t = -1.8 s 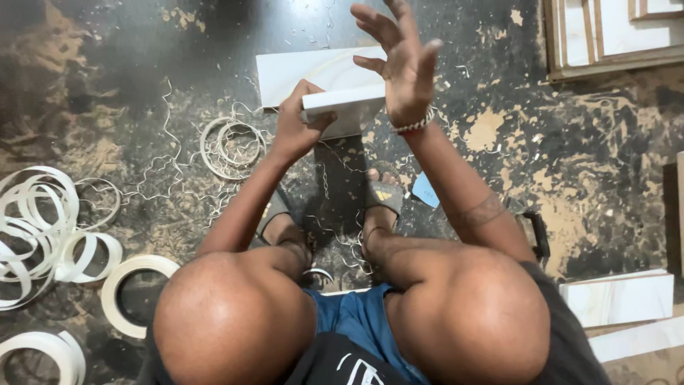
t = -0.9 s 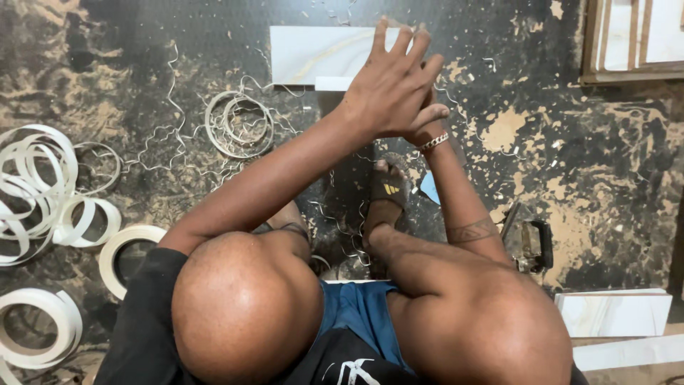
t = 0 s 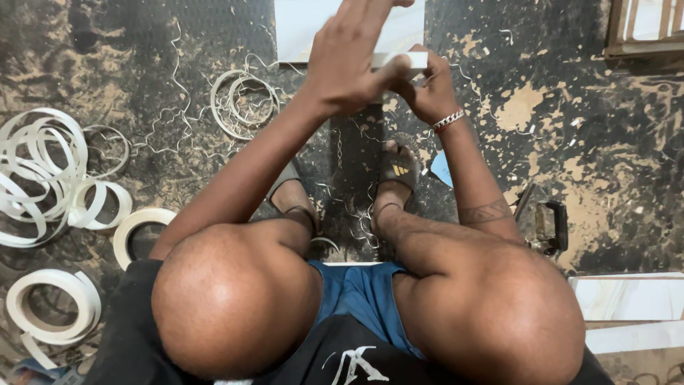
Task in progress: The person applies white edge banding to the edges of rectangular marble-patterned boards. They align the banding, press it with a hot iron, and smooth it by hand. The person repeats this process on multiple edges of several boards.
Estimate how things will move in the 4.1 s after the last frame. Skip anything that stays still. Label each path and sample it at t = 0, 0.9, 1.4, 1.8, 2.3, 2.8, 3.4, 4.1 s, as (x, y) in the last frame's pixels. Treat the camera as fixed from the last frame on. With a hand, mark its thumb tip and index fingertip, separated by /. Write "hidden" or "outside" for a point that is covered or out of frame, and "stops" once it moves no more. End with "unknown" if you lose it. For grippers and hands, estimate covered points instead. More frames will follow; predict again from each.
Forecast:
white marble-patterned board: (383, 73) (390, 117) (395, 95) (389, 89) (382, 93) (386, 94) (409, 114) (412, 89)
dark flat metal blade: (474, 121) (474, 121) (449, 100) (456, 113) (435, 154) (434, 142) (471, 61) (480, 75)
left hand: (409, 71)/(396, 7) (429, 57)/(452, 31) (405, 31)/(428, 9) (393, 32)/(414, 3) (380, 32)/(381, 23) (389, 33)/(386, 21) (429, 57)/(454, 34) (416, 43)/outside
right hand: (381, 79)/(392, 69) (414, 83)/(416, 67) (439, 104)/(457, 86) (457, 84)/(455, 84) (422, 152)/(422, 146) (416, 139)/(419, 135) (468, 41)/(472, 41) (484, 49)/(480, 45)

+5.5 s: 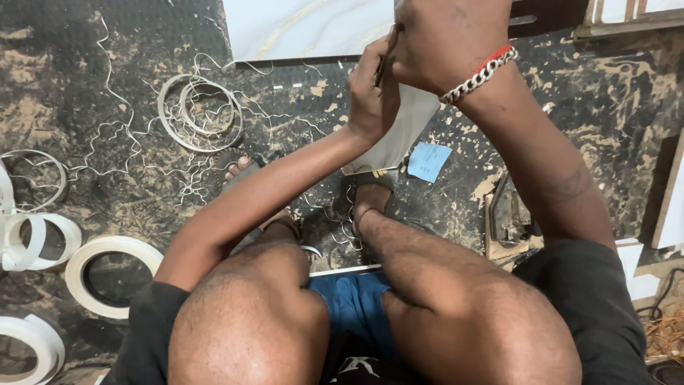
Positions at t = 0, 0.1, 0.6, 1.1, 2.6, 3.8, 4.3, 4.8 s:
white marble-patterned board: (404, 123) (402, 121) (375, 94) (414, 41) (392, 120) (413, 129) (412, 130) (379, 98)
dark flat metal blade: (531, 17) (530, 20) (413, 149) (442, 106) (453, 105) (564, 31) (554, 23) (484, 67)
left hand: (396, 57)/(394, 35) (396, 57)/(388, 28) (362, 52)/(346, 29) (314, 99)/(305, 49) (374, 74)/(357, 39) (412, 84)/(407, 61) (407, 89)/(398, 59) (380, 80)/(352, 90)
right hand: (412, 40)/(416, 32) (406, 38)/(410, 28) (407, 117)/(399, 134) (477, 52)/(446, 71) (459, 66)/(458, 57) (446, 63)/(444, 46) (428, 53)/(425, 41) (485, 33)/(481, 32)

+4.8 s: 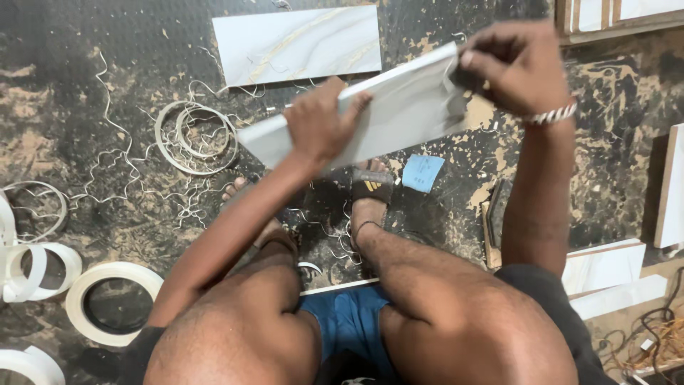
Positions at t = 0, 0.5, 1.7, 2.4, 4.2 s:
white marble-patterned board: (369, 115) (310, 124) (276, 125) (315, 126) (361, 144)
dark flat metal blade: (468, 81) (446, 113) (435, 101) (426, 112) (426, 112)
left hand: (369, 99)/(343, 109) (365, 102)/(314, 95) (358, 132)/(323, 112) (386, 142)/(373, 128) (349, 64)/(333, 63)
right hand: (466, 50)/(462, 48) (440, 101)/(436, 90) (431, 47)/(431, 58) (386, 129)/(368, 141) unknown

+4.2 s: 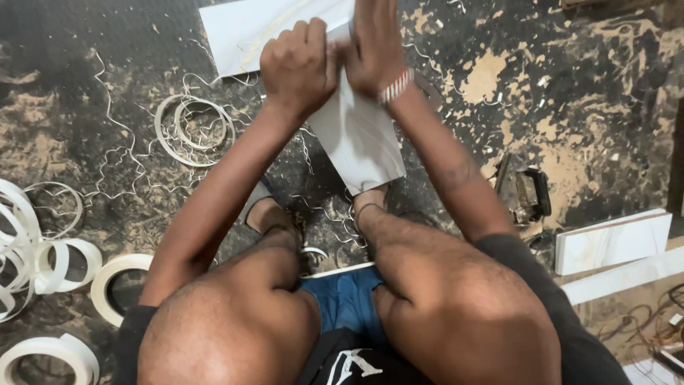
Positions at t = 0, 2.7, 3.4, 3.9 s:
white marble-patterned board: (351, 123) (349, 127) (330, 113) (362, 115)
blue sandpaper piece: hidden hidden (418, 147) (397, 26)
left hand: (331, 40)/(315, 40) (325, 44)/(309, 47) (305, 43)/(288, 47) (351, 62)/(341, 23)

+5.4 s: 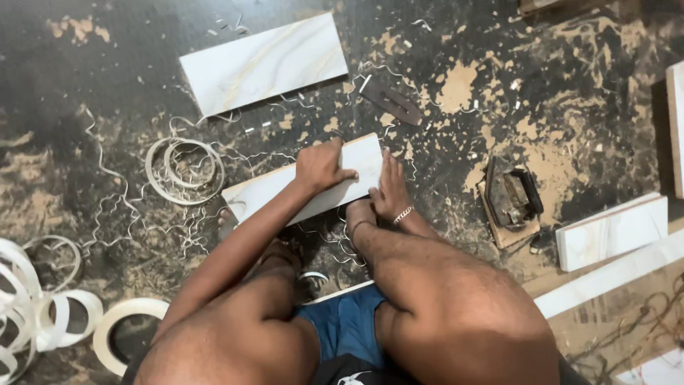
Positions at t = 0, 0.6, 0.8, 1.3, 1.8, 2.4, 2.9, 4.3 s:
white marble-patterned board: (305, 182) (307, 184) (305, 188) (307, 192) (306, 192) (301, 65) (364, 87) (268, 170)
blue sandpaper piece: hidden hidden hidden hidden hidden (402, 167) (415, 118) (363, 143)
left hand: (358, 177)/(334, 150) (358, 178)/(334, 151) (358, 178)/(336, 149) (359, 181)/(337, 153) (359, 183)/(338, 154) (265, 69)/(259, 66) (331, 158)/(327, 154) (330, 133)/(291, 142)
right hand: (360, 174)/(382, 129) (361, 166)/(380, 120) (356, 131)/(374, 84) (359, 126)/(380, 76) (362, 126)/(382, 79) (405, 136)/(397, 126) (427, 73)/(414, 66) (357, 141)/(376, 83)

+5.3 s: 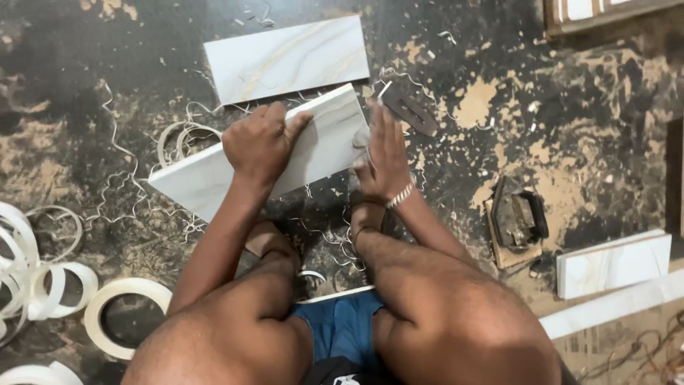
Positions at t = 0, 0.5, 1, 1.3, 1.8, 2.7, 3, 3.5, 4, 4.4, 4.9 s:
white marble-patterned board: (273, 153) (279, 139) (304, 156) (326, 141) (328, 132) (335, 138) (340, 151) (341, 152) (323, 142) (326, 114) (618, 254)
blue sandpaper piece: (363, 144) (368, 173) hidden hidden hidden hidden hidden hidden hidden (442, 142) (472, 176)
left hand: (319, 125)/(286, 136) (274, 108)/(260, 129) (269, 95)/(329, 114) (294, 110)/(297, 91) (300, 73)/(280, 90) (315, 81)/(290, 96) (316, 87)/(290, 99) (322, 93)/(293, 103) (279, 92)/(267, 109) (222, 78)/(231, 106) (419, 234)/(443, 201)
right hand: (355, 152)/(380, 94) (362, 166)/(384, 124) (352, 165)/(345, 151) (378, 150)/(372, 148) (373, 186)/(390, 144) (360, 141)/(379, 92) (337, 95)/(362, 37) (341, 99)/(357, 36) (388, 178)/(402, 138) (413, 141)/(415, 123) (606, 329)/(632, 332)

